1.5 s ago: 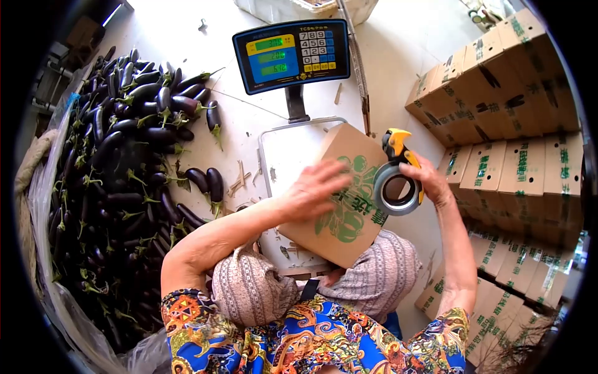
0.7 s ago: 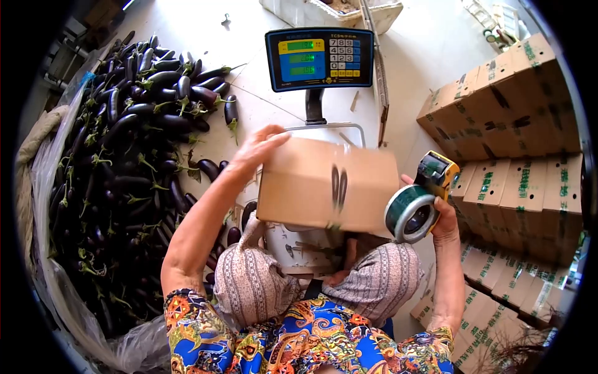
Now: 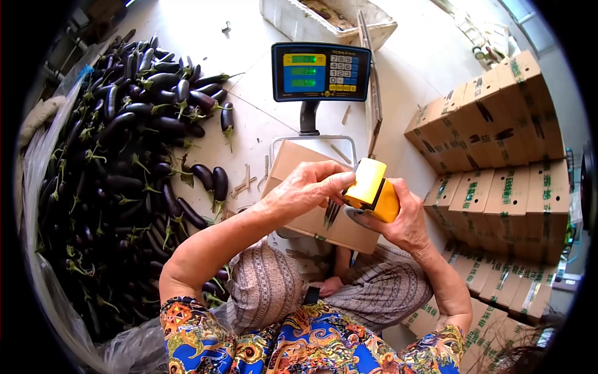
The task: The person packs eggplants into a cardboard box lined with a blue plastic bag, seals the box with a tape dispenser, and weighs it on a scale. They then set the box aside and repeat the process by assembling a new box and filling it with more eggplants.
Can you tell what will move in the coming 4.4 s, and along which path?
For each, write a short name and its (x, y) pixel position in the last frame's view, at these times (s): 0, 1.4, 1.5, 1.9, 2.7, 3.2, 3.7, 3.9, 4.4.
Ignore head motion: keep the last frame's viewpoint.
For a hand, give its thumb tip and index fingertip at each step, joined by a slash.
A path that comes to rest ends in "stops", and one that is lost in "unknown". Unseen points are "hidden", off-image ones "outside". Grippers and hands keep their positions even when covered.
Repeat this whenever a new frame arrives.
printed cardboard eggplant box: (322, 208) (322, 208) (322, 208) (322, 208) (322, 208) (312, 197) (306, 193) (294, 191) (300, 189)
yellow tape dispenser: (371, 192) (320, 200) (322, 201) (331, 195) (328, 192) (329, 192) (333, 194) stops
left hand: (352, 174)/(351, 183) (294, 182)/(299, 189) (284, 174)/(287, 182) (229, 151)/(232, 159) (242, 168)/(245, 174) (271, 175)/(269, 179) (266, 176)/(263, 173) (274, 153)/(272, 145) (278, 143)/(285, 135)
right hand: (360, 216)/(382, 183) (317, 223)/(332, 189) (321, 223)/(335, 188) (335, 218)/(347, 182) (337, 210)/(344, 179) (336, 209)/(340, 178) (338, 210)/(341, 179) stops

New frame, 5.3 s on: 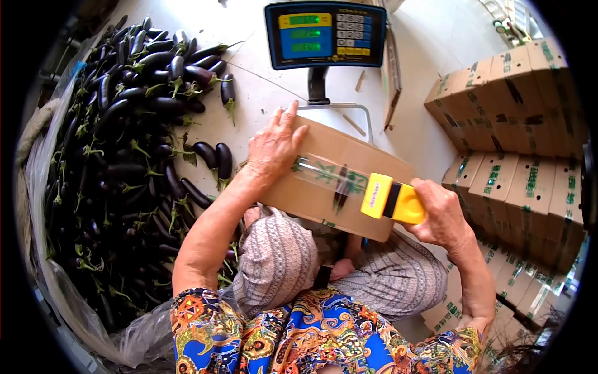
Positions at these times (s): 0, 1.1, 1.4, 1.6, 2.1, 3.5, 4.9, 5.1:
printed cardboard eggplant box: (329, 180) (352, 185) (357, 184) (361, 184) (353, 183) (358, 179) (324, 181) (324, 182)
yellow tape dispenser: (392, 200) (389, 211) (396, 218) (380, 208) (384, 202) (403, 222) stops
left hand: (304, 128)/(293, 101) (305, 125)/(285, 101) (304, 125)/(288, 98) (306, 123)/(289, 98) (288, 117)/(285, 102) (366, 175)/(375, 135) (291, 137)/(293, 126) (293, 144)/(295, 134)
right hand: (406, 218)/(414, 187) (397, 217)/(413, 200) (406, 225)/(416, 212) (400, 222)/(403, 208) (397, 215)/(402, 204) (348, 171)/(363, 136) (374, 171)/(372, 162) (368, 191)/(371, 183)

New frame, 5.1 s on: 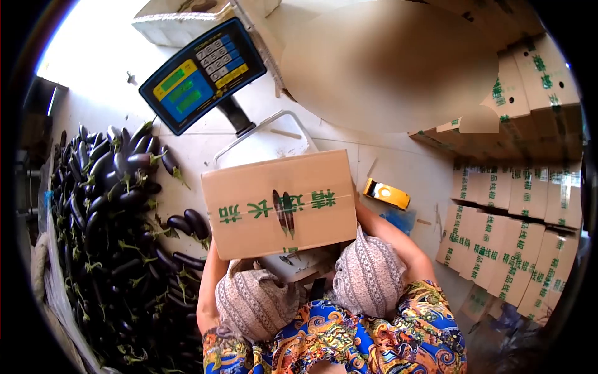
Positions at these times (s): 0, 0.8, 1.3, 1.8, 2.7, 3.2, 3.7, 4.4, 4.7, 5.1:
printed cardboard eggplant box: (280, 204) (341, 145) (385, 91) hidden hidden hidden hidden hidden hidden hidden
printed cardboard eggplant box: (263, 47) (263, 47) (263, 47) (263, 47) (263, 47) (263, 47) (263, 47) (299, 44) (298, 27) (320, 4)
flattened cardboard box: hidden hidden hidden hidden hidden hidden (253, 11) (272, 44) (293, 18) outside
left hand: (228, 189)/(230, 176) (252, 168)/(259, 147) (457, 111)/(418, 85) unknown
right hand: (333, 187)/(334, 177) (446, 160)/(428, 142) (520, 197)/(509, 173) unknown

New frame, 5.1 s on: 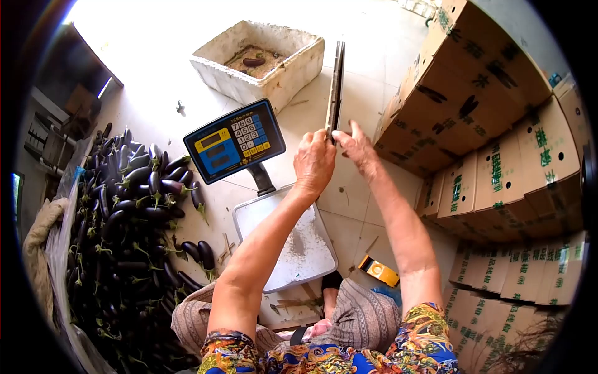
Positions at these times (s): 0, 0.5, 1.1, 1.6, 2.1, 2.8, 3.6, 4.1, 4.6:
printed cardboard eggplant box: (338, 93) (349, 127) (420, 166) (227, 339) (230, 313) (255, 281) (257, 268) (265, 248) (261, 260)
flattened cardboard box: (332, 93) (308, 118) (291, 115) stops
left hand: (329, 140)/(324, 131) (295, 135)/(289, 125) (265, 160)/(262, 148) (129, 195)/(141, 165) (177, 212)/(170, 183) (200, 241)/(199, 209) (231, 247)/(237, 242) (152, 260)/(186, 237) (213, 223)/(205, 205)
right hand: (334, 131)/(343, 128) (362, 136)/(369, 141) (450, 253)/(450, 236) (326, 373)/(320, 361) (265, 349)/(274, 312) (331, 261)/(341, 249) (257, 293)/(263, 276) (257, 269)/(235, 243) (272, 262)/(266, 245)

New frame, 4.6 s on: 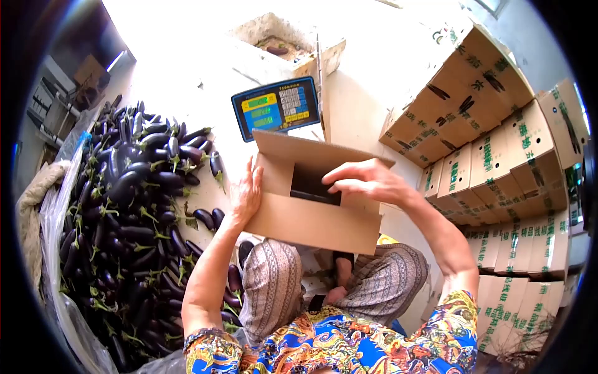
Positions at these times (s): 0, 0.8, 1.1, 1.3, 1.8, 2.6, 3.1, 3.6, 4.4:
yellow tape dispenser: (387, 240) (387, 240) (387, 240) (387, 240) (387, 240) (429, 199) (342, 181) (356, 198) (352, 196)
printed cardboard eggplant box: (316, 194) (306, 201) (311, 200) (313, 201) (315, 204) (320, 205) (310, 205) (297, 196) (297, 196)
left hand: (259, 170)/(251, 154) (251, 150)/(256, 142) (269, 157)/(266, 154) (270, 155)/(267, 155) (271, 152)/(270, 155) (274, 154)/(272, 155) (270, 160)/(269, 158) (308, 189)/(313, 188) (303, 181)/(300, 180)
right hand: (336, 186)/(326, 177) (323, 226)/(328, 182) (323, 225)/(324, 182) (325, 224)/(325, 183) (388, 231)/(397, 218) (428, 211)/(430, 195) (351, 208)/(354, 179) (355, 226)/(357, 183) (353, 224)/(352, 183)

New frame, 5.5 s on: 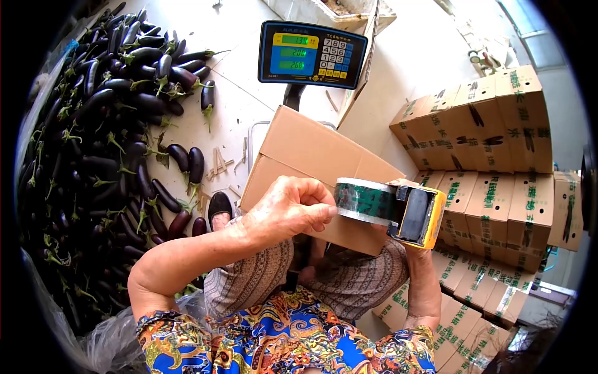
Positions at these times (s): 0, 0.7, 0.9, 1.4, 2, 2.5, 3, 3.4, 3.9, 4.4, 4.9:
yellow tape dispenser: (392, 209) (396, 191) (393, 189) (402, 176) (417, 199) (398, 242) (386, 259) (383, 260) (382, 256) (368, 259) (374, 267)
left hand: (338, 208)/(331, 213) (323, 205)/(343, 189) (322, 203)/(340, 191) (324, 189)/(338, 168) (354, 215)/(365, 179) (329, 265)/(338, 248) (321, 283)/(338, 275) (315, 291)/(329, 283) (324, 268)/(332, 260) (291, 244)/(315, 226) (299, 255)/(318, 233)
right hand: (380, 229)/(393, 179) (373, 216)/(389, 177) (374, 216)/(384, 177) (390, 204)/(389, 166) (420, 225)/(397, 179) (397, 259)/(387, 232) (397, 270)/(374, 244) (401, 270)/(368, 234) (377, 274)/(366, 237) (357, 286)/(363, 251) (362, 289)/(375, 257)

